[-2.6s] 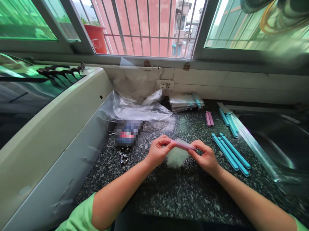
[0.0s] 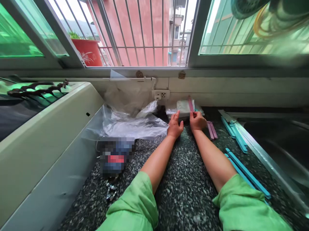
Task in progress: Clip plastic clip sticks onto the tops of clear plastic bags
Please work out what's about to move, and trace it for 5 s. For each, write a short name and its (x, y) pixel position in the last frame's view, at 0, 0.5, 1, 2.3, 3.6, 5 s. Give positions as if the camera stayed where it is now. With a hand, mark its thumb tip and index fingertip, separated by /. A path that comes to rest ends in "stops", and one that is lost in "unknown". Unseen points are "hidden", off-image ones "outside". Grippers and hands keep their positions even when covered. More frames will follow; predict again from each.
clear plastic bag: (148, 109) (148, 109) (147, 112) (183, 155) (193, 153) (189, 176)
left hand: (182, 122)/(180, 110) (185, 131)/(187, 121) (151, 129)/(143, 119) (169, 159)/(170, 162) (172, 170)/(175, 171) (152, 188)/(148, 190)
right hand: (191, 112)/(193, 114) (182, 112)/(183, 113) (152, 111)/(152, 113) (205, 169)/(200, 161) (223, 151)/(217, 142) (227, 174)/(224, 179)

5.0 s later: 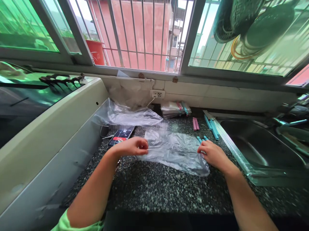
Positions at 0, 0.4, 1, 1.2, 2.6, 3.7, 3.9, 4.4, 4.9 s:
clear plastic bag: (175, 151) (173, 155) (177, 156) (172, 156) (170, 156) (166, 153) (170, 155) (171, 155) (171, 158)
left hand: (148, 153)/(145, 155) (146, 142)/(142, 142) (149, 140)/(151, 134) (148, 140)/(147, 130) (135, 136)/(141, 130) (142, 135)/(140, 131) (150, 148)/(151, 149) (146, 164)/(152, 166) (162, 151)/(164, 145)
right hand: (201, 151)/(199, 154) (198, 149)/(197, 150) (177, 139)/(176, 138) (150, 138)/(149, 134) (164, 121)/(162, 117) (180, 125)/(182, 126) (190, 138)/(192, 140) (196, 161)/(193, 164) (178, 139)/(175, 137)

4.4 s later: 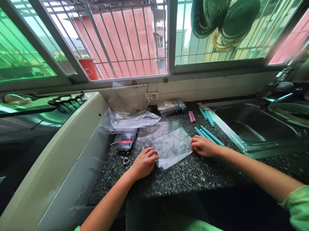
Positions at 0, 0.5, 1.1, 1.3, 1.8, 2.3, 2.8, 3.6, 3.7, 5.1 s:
clear plastic bag: (172, 148) (174, 151) (175, 150) (175, 149) (160, 137) (160, 135) (165, 136) (167, 155) (167, 158) (164, 141)
left hand: (152, 159)/(158, 160) (165, 146)/(166, 141) (169, 138)/(168, 137) (167, 137)/(167, 138) (151, 131)/(149, 134) (148, 132)/(144, 127) (150, 134)/(152, 133) (157, 138)/(160, 134) (159, 139)/(161, 135) (161, 140)/(160, 141)
right hand: (196, 149)/(193, 152) (177, 133)/(175, 132) (190, 149)/(191, 150) (191, 144)/(191, 146) (172, 132)/(173, 141) (173, 133)/(175, 135) (179, 131)/(179, 133) (173, 139)/(172, 138) (170, 142)/(170, 145) (171, 140)/(174, 141)

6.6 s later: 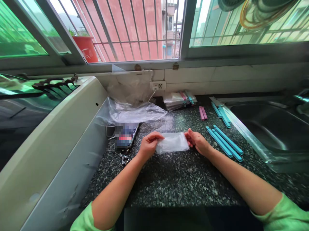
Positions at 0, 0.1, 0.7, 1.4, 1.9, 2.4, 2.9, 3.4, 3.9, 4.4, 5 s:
clear plastic bag: (172, 142) (173, 142) (175, 142) (174, 145) (166, 148) (166, 142) (167, 147) (168, 148) (167, 148) (164, 148) (163, 149)
pink clip stick: (205, 113) (205, 113) (205, 113) (205, 113) (205, 113) (205, 113) (205, 113) (203, 112) (206, 110) (186, 117) (167, 139)
left hand: (159, 140)/(163, 139) (159, 140)/(164, 140) (156, 134)/(160, 130) (173, 143)/(171, 143) (165, 136)/(164, 139) (164, 135)/(163, 139) (165, 138)/(165, 139) (165, 139)/(167, 140) (165, 137)/(165, 140) stops
right hand: (186, 130)/(184, 139) (184, 133)/(185, 141) (186, 135)/(187, 137) (180, 142)/(184, 146) (170, 152)/(173, 154) (179, 138)/(180, 139) (210, 115)/(210, 116) (205, 114)/(207, 115) (208, 113)/(212, 114) (196, 123)/(197, 124) (178, 146)/(179, 146)

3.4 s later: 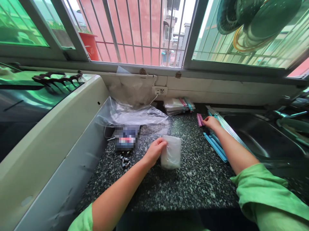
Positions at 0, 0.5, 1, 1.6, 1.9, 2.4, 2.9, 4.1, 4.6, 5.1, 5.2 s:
clear plastic bag: (171, 152) (169, 152) (167, 152) (166, 153) (169, 156) (170, 157) (170, 160) (171, 155) stops
pink clip stick: (202, 119) (204, 118) (189, 123) (173, 142) (173, 141) (174, 145) stops
right hand: (202, 122)/(203, 122) (205, 120)/(208, 121) (195, 129)/(196, 130) (179, 150)/(180, 151) (181, 148)/(180, 152) (182, 147)/(184, 154) (179, 154)/(181, 151) (183, 148)/(182, 148) stops

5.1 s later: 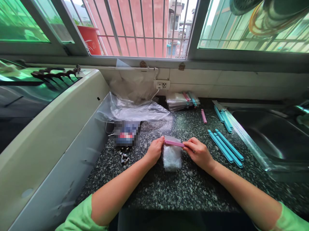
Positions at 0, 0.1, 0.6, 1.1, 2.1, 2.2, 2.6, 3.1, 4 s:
clear plastic bag: (172, 155) (172, 154) (171, 155) (170, 154) (167, 150) (167, 150) (167, 149) (169, 147) (171, 150)
pink clip stick: (174, 143) (174, 143) (174, 143) (175, 140) (187, 139) (187, 140) (187, 141) (188, 140) (190, 143)
left hand: (167, 137)/(170, 144) (166, 137)/(169, 143) (165, 136)/(168, 144) (165, 134)/(167, 143) (160, 132)/(161, 139) (160, 132)/(161, 140) (161, 132)/(163, 138) (168, 139)/(168, 137) (171, 142)/(169, 138)
right hand: (184, 146)/(181, 145) (184, 146)/(181, 144) (185, 146)/(181, 144) (186, 144)/(184, 142) (187, 142)/(188, 139) (188, 142)/(188, 139) (186, 144)/(186, 141) (187, 143)/(187, 140) (186, 145)/(185, 142)

